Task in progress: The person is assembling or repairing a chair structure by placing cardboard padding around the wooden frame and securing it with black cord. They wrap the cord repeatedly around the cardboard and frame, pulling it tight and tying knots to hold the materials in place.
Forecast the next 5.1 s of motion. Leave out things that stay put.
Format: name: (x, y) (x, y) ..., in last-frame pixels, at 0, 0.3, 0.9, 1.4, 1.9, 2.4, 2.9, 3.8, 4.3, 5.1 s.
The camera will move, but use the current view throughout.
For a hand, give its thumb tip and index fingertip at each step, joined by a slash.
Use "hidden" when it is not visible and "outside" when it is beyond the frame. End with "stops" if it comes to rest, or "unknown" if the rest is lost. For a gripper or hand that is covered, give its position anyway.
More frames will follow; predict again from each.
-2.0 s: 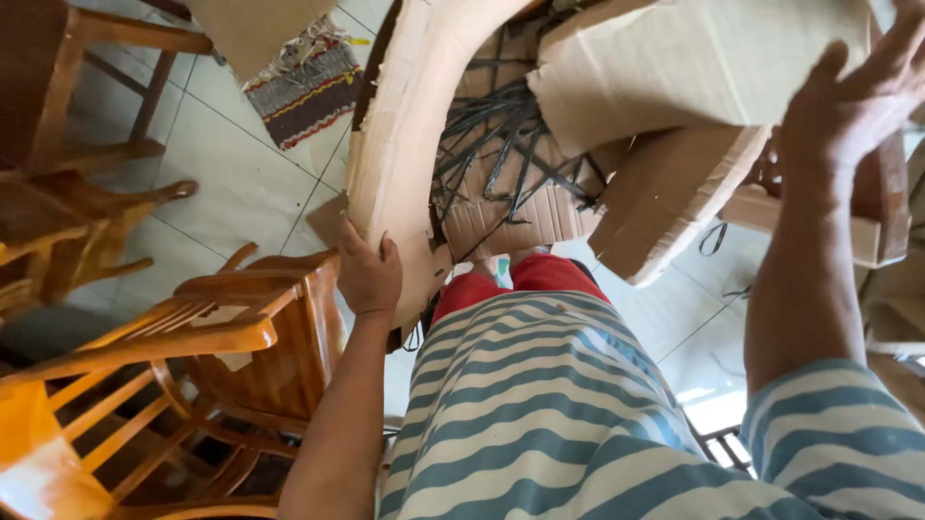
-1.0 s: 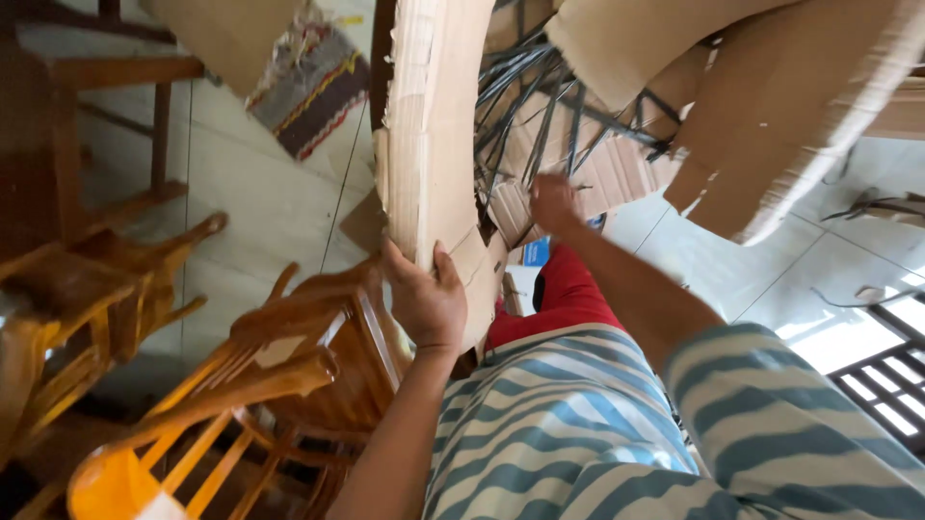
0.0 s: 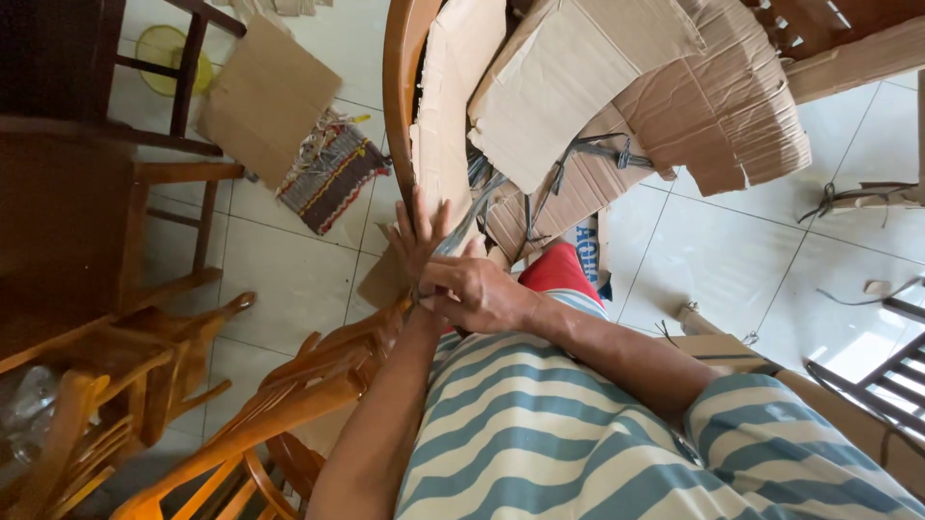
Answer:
long folded cardboard strip: (445, 166) (442, 172) (438, 175) (437, 184) (444, 171) (442, 151) (437, 162) (426, 120) (424, 120) (432, 129)
black plastic cord: (460, 231) (460, 243) (474, 266) (471, 273) (454, 265) (451, 262) (457, 279) (441, 252) (460, 277) (483, 280)
left hand: (476, 236)/(448, 198) (452, 230)/(450, 207) (448, 244)/(446, 218) (453, 245)/(444, 220) (465, 244)/(450, 219) (461, 241)/(458, 222) (471, 266)/(464, 233) (425, 124)/(424, 61) (403, 143)/(399, 125) (401, 150)/(405, 134)
right hand: (422, 304)/(428, 300) (467, 284)/(467, 291) (467, 200)/(473, 186) (425, 163)/(447, 150) (419, 187)/(430, 157) (408, 182)/(426, 155) (411, 198)/(423, 159) (409, 194)/(414, 163) (421, 201)/(428, 181) (441, 316)/(473, 276)

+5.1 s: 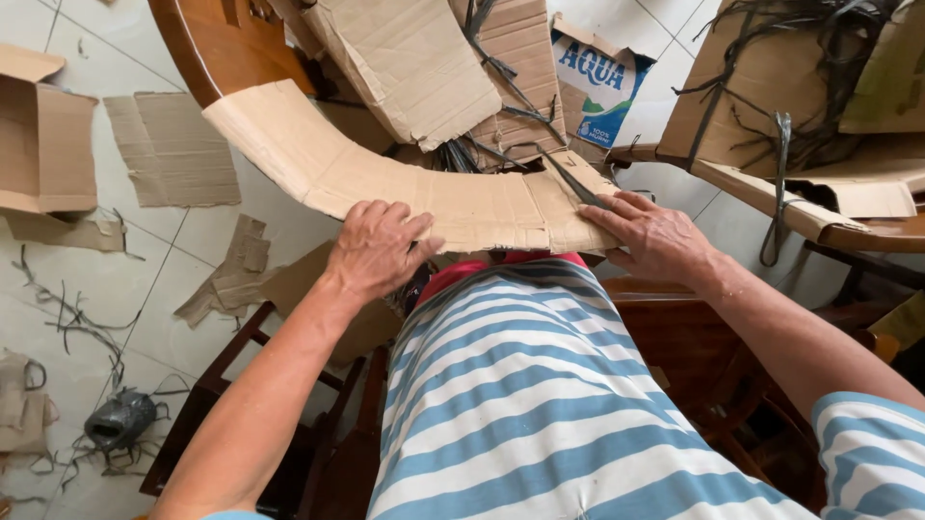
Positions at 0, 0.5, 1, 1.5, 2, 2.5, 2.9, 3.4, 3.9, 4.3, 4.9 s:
long folded cardboard strip: (426, 199) (422, 202) (407, 202) (370, 191) (415, 214) (416, 218) (406, 209) (381, 214) (386, 215) (382, 218) (375, 234)
black plastic cord: (585, 195) (656, 190) (514, 143) (487, 135) (484, 158) (497, 153) (430, 231) (406, 235) (401, 223) (405, 221) (404, 230)
left hand: (443, 243)/(423, 227) (459, 242)/(423, 226) (456, 252)/(423, 228) (438, 233)/(421, 212) (410, 249)/(406, 244) (428, 236)/(435, 245) (420, 276)/(436, 293) (402, 281)/(411, 300) (374, 248)/(400, 249) (414, 254)/(409, 230) (428, 246)/(430, 246)
right hand: (608, 256)/(582, 209) (653, 186)/(622, 157) (494, 129)/(496, 126) (439, 179)/(456, 186) (434, 169)/(429, 166) (435, 166)/(446, 176) (448, 192)/(457, 194) (429, 234)/(403, 224) (410, 245)/(427, 256) (407, 250)/(422, 256) (391, 245)/(401, 259)

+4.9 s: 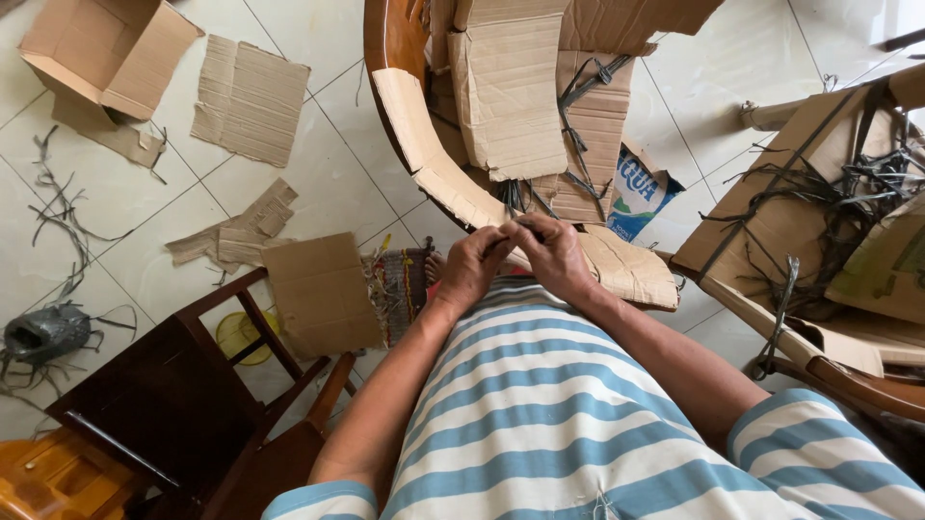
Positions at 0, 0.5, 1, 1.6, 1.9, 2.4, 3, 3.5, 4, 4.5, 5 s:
long folded cardboard strip: (491, 211) (518, 183) (518, 192) (498, 189) (497, 184) (492, 171) (499, 184) (488, 208) (505, 211) (500, 209) (496, 209)
black plastic cord: (507, 220) (507, 209) (497, 199) (523, 198) (522, 223) (520, 212) (511, 189) (504, 191) (484, 219) (490, 219) (478, 223)
left hand: (514, 243)/(514, 245) (504, 231)/(505, 249) (492, 228)/(494, 241) (513, 215)/(499, 227) (514, 208)/(504, 222) (516, 200)/(505, 216) (513, 213)/(501, 221) (494, 207)/(490, 213) (493, 235)/(492, 235) (494, 234)/(494, 234) (474, 237)/(478, 237)
right hand: (502, 224)/(502, 240) (529, 188)/(523, 178) (542, 211)/(529, 194) (516, 187)/(517, 201) (477, 187)/(486, 198) (522, 151)/(514, 154) (502, 173)/(498, 188) (527, 190)/(512, 211) (477, 216)/(481, 227) (502, 282)/(505, 225) (512, 256)/(502, 230)

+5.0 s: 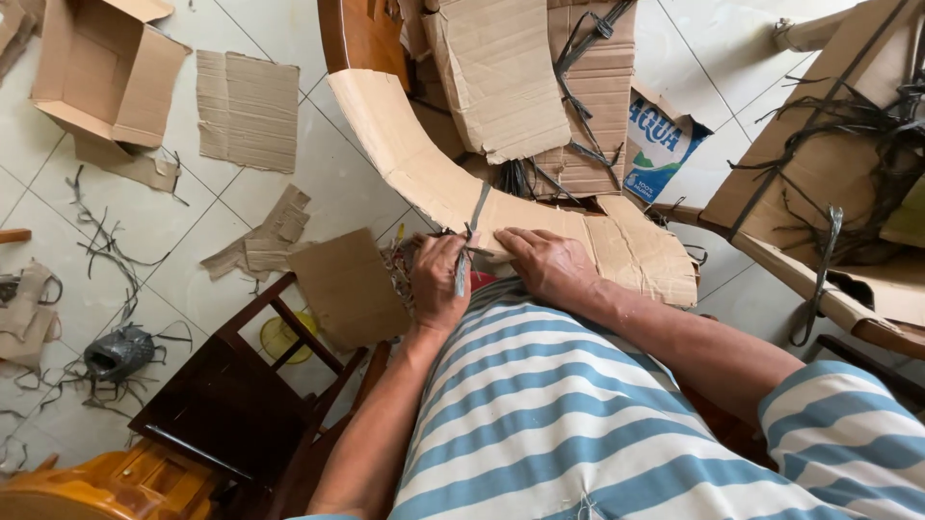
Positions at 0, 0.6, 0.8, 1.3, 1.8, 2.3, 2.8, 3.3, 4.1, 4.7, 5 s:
black plastic cord: (471, 231) (478, 225) (477, 207) (465, 222) (453, 217) (450, 222) (449, 225) (453, 234) (464, 243) (464, 244) (471, 242)
left hand: (469, 246)/(473, 245) (479, 232)/(485, 238) (477, 220)/(487, 234) (477, 229)/(477, 234) (473, 212)/(473, 235) (444, 213)/(453, 240) (443, 205)/(451, 235) (452, 215)/(450, 228) (473, 256)/(458, 258) (449, 267)/(447, 286) (449, 277)/(443, 296)
right hand: (511, 260)/(498, 234) (490, 255)/(486, 216) (491, 249)/(488, 216) (464, 207)/(463, 216) (458, 212)/(456, 219) (470, 232)/(466, 219) (466, 237)/(459, 233) (467, 251)/(467, 251) (466, 244)/(466, 246) (468, 236)/(468, 232) (483, 207)/(488, 206)

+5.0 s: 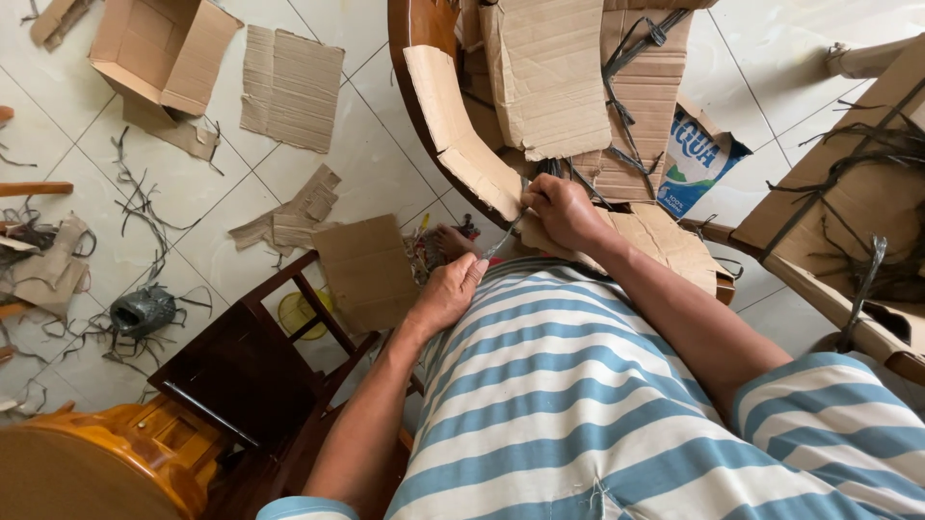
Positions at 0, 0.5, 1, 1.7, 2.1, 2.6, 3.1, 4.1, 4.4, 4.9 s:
black plastic cord: (509, 231) (512, 224) (508, 227) (514, 214) (513, 217) (511, 212) (527, 197) stops
left hand: (484, 263)/(475, 281) (492, 275)/(473, 289) (485, 286)/(473, 294) (478, 224)/(480, 264) (488, 216)/(482, 240) (499, 244)/(490, 251) (535, 206)/(536, 213) (532, 196)/(534, 195) (530, 198)/(532, 194) (520, 194)/(523, 191)
right hand: (523, 197)/(528, 197) (518, 189)/(524, 191) (527, 200)/(520, 188) (523, 191)/(512, 187) (527, 212)/(530, 209) (525, 194)/(529, 198) (522, 195)/(525, 202) (529, 195)/(523, 176) (527, 200)/(527, 187) (531, 210)/(531, 203)

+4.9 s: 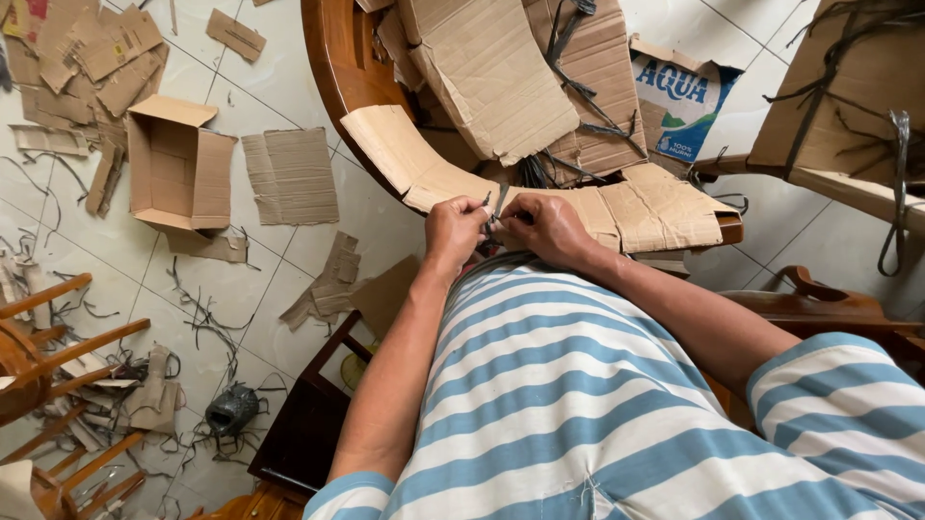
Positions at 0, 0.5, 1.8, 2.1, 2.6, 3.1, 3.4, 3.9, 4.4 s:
left hand: (490, 210)/(493, 206) (470, 214)/(476, 207) (484, 227)/(459, 207) (485, 228)/(458, 208) (481, 229)/(457, 209) (475, 225)/(464, 213) (467, 235)/(462, 228) (474, 235)/(470, 229) (483, 241)/(458, 211)
right hand: (503, 222)/(502, 215) (490, 226)/(495, 222) (494, 221)/(492, 221) (493, 224)/(493, 225) (492, 222)/(491, 225) (485, 207)/(485, 208) (487, 199)/(491, 202) (541, 262)/(543, 218) (565, 258)/(572, 222)

